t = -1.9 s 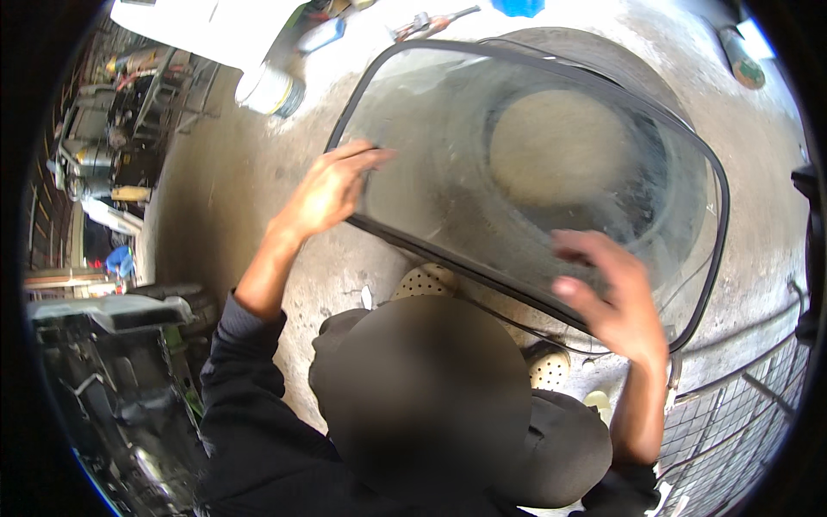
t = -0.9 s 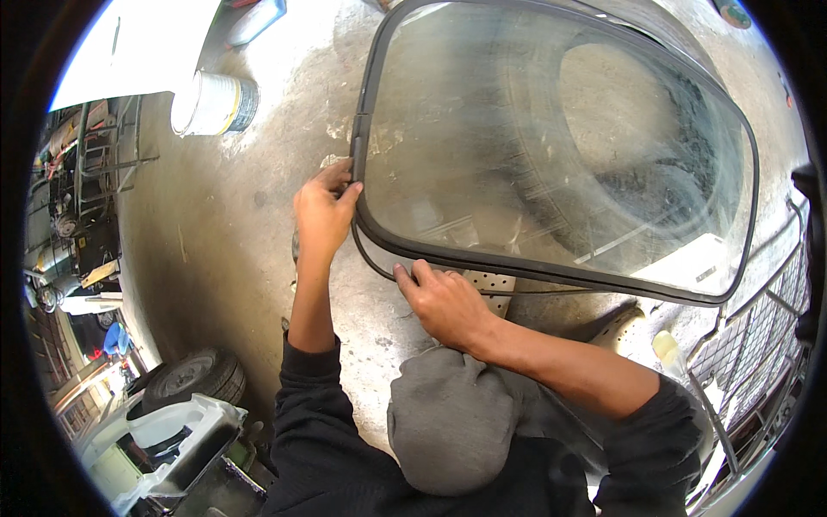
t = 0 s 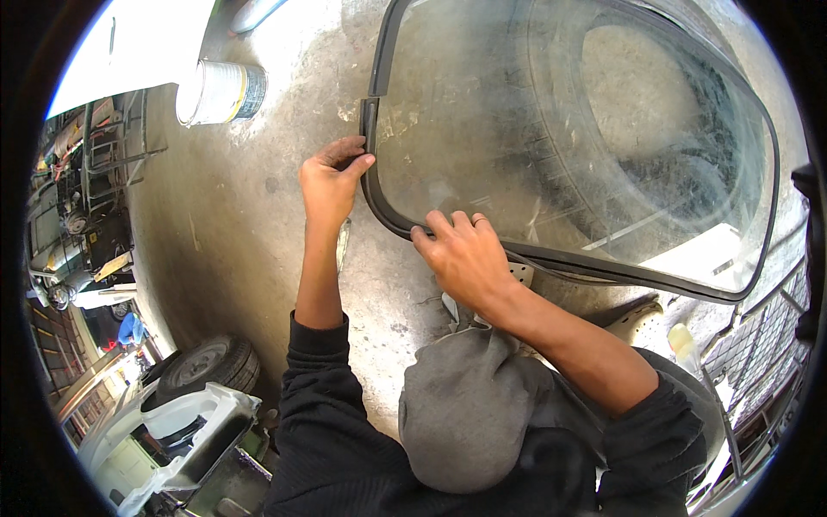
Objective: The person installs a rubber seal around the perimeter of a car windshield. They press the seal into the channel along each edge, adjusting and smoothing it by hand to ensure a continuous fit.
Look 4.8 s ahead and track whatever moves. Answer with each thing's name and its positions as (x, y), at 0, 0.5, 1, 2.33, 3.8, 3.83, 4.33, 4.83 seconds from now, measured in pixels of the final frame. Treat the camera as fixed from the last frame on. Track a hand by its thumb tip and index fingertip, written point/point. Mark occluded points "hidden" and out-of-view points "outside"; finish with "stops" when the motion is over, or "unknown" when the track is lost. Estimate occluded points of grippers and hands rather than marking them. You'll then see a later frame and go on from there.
thin black cord: (569, 278) (562, 277) (558, 274) (556, 275) (547, 276) (546, 276) (557, 291) (562, 285)
left hand: (368, 157)/(359, 141) (363, 152)/(352, 143) (369, 151)/(370, 140) (358, 114)/(369, 119) (363, 199)/(374, 187) (363, 199)/(373, 186) (368, 201)/(378, 186) (372, 206)/(376, 187)
right hand: (442, 251)/(424, 233) (437, 261)/(421, 237) (431, 258)/(423, 239) (426, 249)/(415, 241) (432, 255)/(413, 244) (432, 254)/(413, 244) (417, 263)/(409, 244) (425, 245)/(418, 231)

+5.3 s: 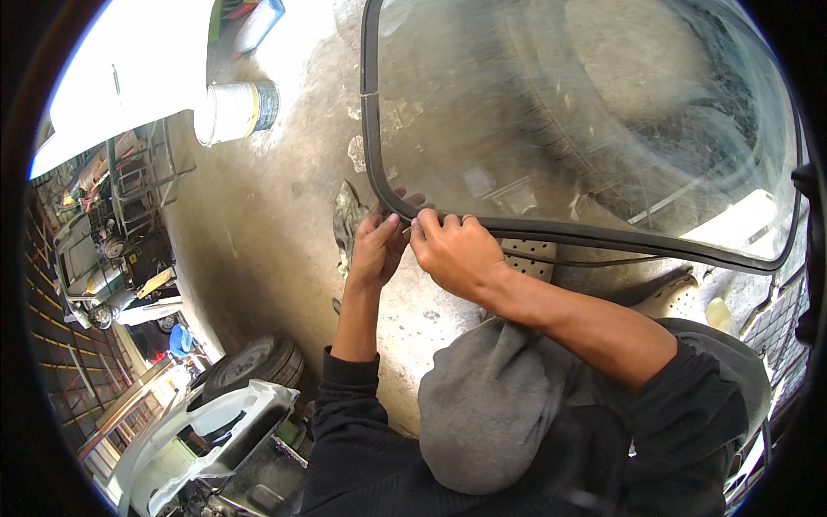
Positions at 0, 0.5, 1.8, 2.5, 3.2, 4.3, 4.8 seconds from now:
left hand: (395, 213)/(402, 191) (398, 213)/(403, 198) (373, 173)/(389, 165) (369, 146)/(385, 144) (366, 98)/(382, 100) (404, 209)/(408, 193) (408, 205)/(411, 193)
right hand: (429, 243)/(431, 234) (428, 236)/(431, 230) (433, 231)/(431, 225) (442, 231)/(427, 220) (433, 231)/(429, 223) (443, 226)/(437, 222) (432, 229)/(438, 231)

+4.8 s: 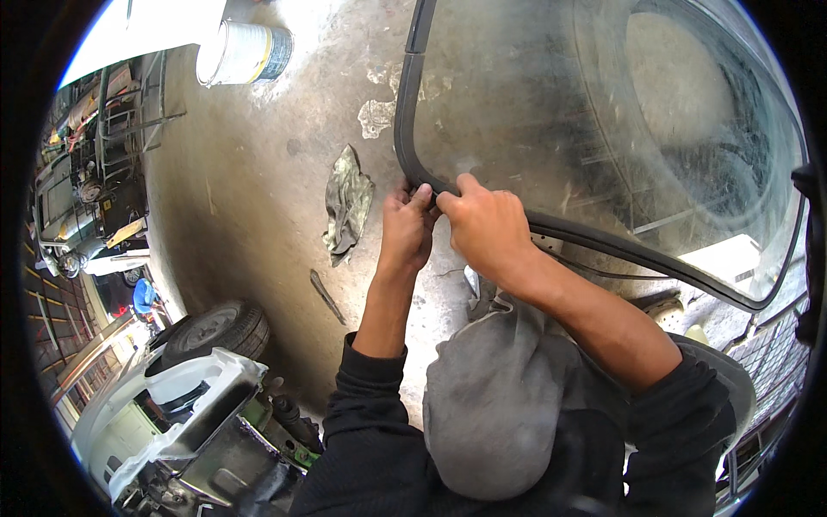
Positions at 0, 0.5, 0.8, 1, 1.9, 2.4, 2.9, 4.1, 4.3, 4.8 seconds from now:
black rubber windshield seal: (553, 226) (558, 230) (556, 231) (557, 230) (558, 230) (538, 225) (537, 226) (529, 223) (525, 226) (519, 223)
thin black cord: (605, 274) (606, 273) (609, 279) (610, 279) (608, 276) (637, 275) (609, 263) (615, 271) (604, 266) (627, 278)
left hand: (425, 181)/(427, 170) (437, 200)/(441, 183) (431, 198)/(441, 183) (431, 196)/(441, 181) (444, 196)/(444, 178) (458, 206)/(463, 193) (464, 207)/(460, 190) (463, 204)/(457, 186) (464, 205)/(459, 192) (483, 221)/(481, 211)
right hand: (451, 211)/(455, 214) (478, 234)/(478, 233) (474, 235)/(475, 236) (475, 232)/(474, 231) (474, 229)/(477, 225) (498, 221)/(515, 221) (490, 227)/(507, 231) (489, 222)/(507, 225) (487, 226)/(501, 226) (516, 229)/(533, 237)

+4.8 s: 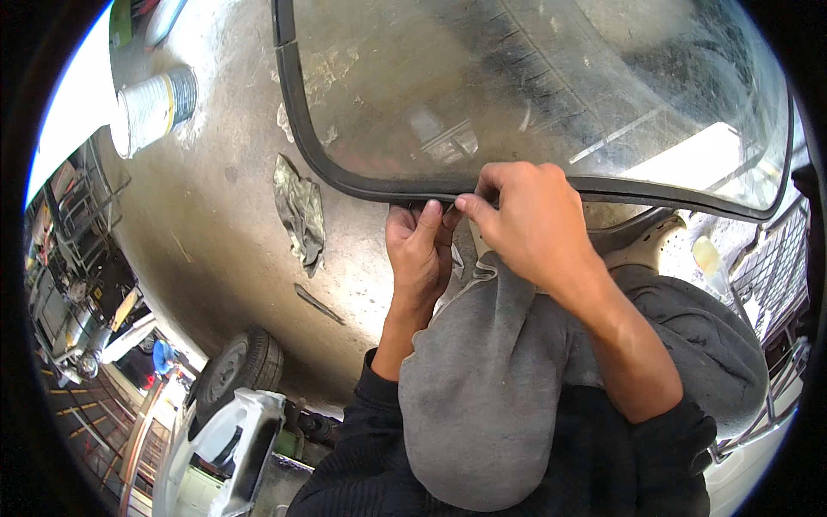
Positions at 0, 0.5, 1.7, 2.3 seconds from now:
thin black cord: (618, 225) (601, 224) (615, 222) (637, 226)
left hand: (430, 197)/(427, 184) (436, 190)/(438, 195) (461, 189)/(472, 210) (442, 192)/(451, 180)
right hand: (468, 200)/(493, 201) (459, 199)/(477, 202) (485, 198)/(500, 201) (496, 194)/(516, 179)

